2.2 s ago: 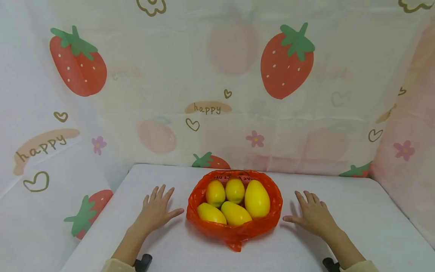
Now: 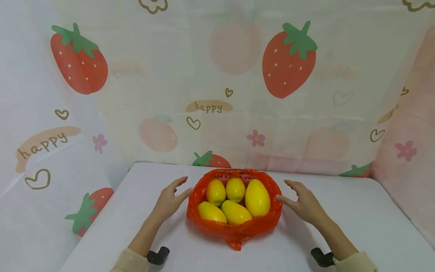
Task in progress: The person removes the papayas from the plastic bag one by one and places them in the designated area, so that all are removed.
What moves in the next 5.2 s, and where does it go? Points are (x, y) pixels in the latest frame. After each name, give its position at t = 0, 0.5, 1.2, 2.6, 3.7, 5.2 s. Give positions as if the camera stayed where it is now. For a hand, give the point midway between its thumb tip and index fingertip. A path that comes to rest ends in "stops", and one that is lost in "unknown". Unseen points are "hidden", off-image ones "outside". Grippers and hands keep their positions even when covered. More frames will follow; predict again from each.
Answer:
left hand: (191, 180) (195, 179) (199, 180) stops
right hand: (273, 185) (269, 184) (263, 184) (253, 186) (247, 192) (252, 185)

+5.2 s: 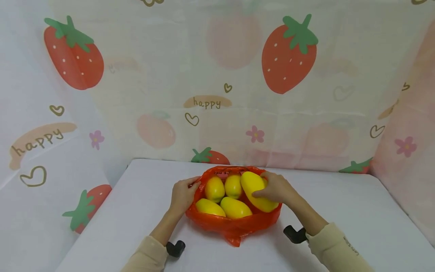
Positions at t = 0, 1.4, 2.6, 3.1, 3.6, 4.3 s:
large yellow papaya: (258, 191) (271, 179) (295, 169) (301, 173) (305, 177) (306, 180)
right hand: (251, 182) (264, 170) (286, 163) (292, 165) (295, 169) (297, 172)

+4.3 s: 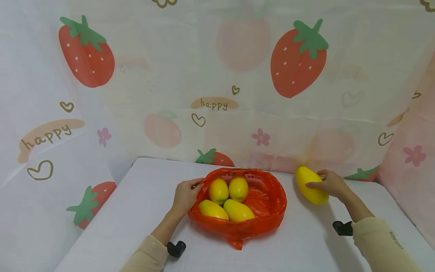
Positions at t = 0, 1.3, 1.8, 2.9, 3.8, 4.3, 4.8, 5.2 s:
right hand: (302, 177) (303, 177) (302, 177) (300, 162) (274, 163) (261, 170) (247, 179) (240, 187)

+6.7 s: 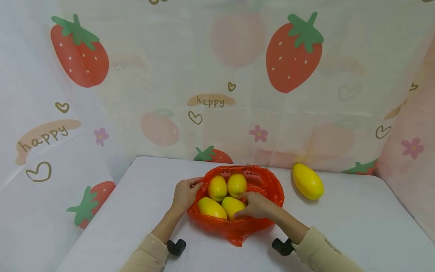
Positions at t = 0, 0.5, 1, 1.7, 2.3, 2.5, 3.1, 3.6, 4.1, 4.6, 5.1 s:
yellow papaya with green tip: (237, 209) (237, 208) (238, 204) (246, 198) (251, 193) (253, 191) (264, 184) (276, 175) (289, 169) (301, 164) (313, 163)
right hand: (231, 204) (231, 203) (234, 196) (240, 189) (244, 184) (247, 182) (256, 177) (267, 170) (279, 165) (291, 159) (302, 157)

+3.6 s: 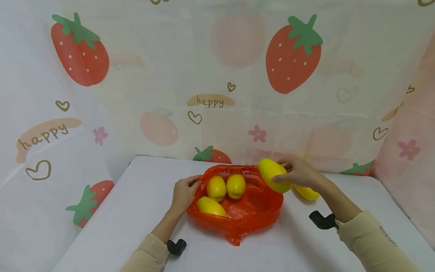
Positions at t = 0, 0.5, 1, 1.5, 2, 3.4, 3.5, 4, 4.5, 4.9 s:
yellow papaya with green tip: (275, 175) (287, 170) (299, 164) (311, 164) (320, 164) (328, 177) (328, 179) stops
right hand: (266, 170) (278, 165) (290, 159) (301, 158) (310, 158) (319, 172) (318, 173) (319, 175) (320, 174) (321, 170)

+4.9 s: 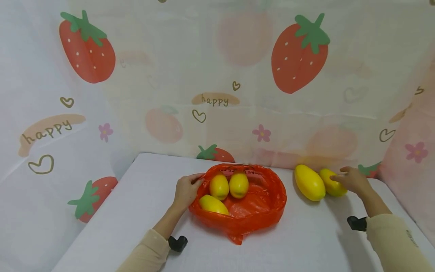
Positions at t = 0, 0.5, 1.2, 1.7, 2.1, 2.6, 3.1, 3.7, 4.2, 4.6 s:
right hand: (326, 171) (313, 159) (280, 157) (260, 163) (248, 169) (240, 174) stops

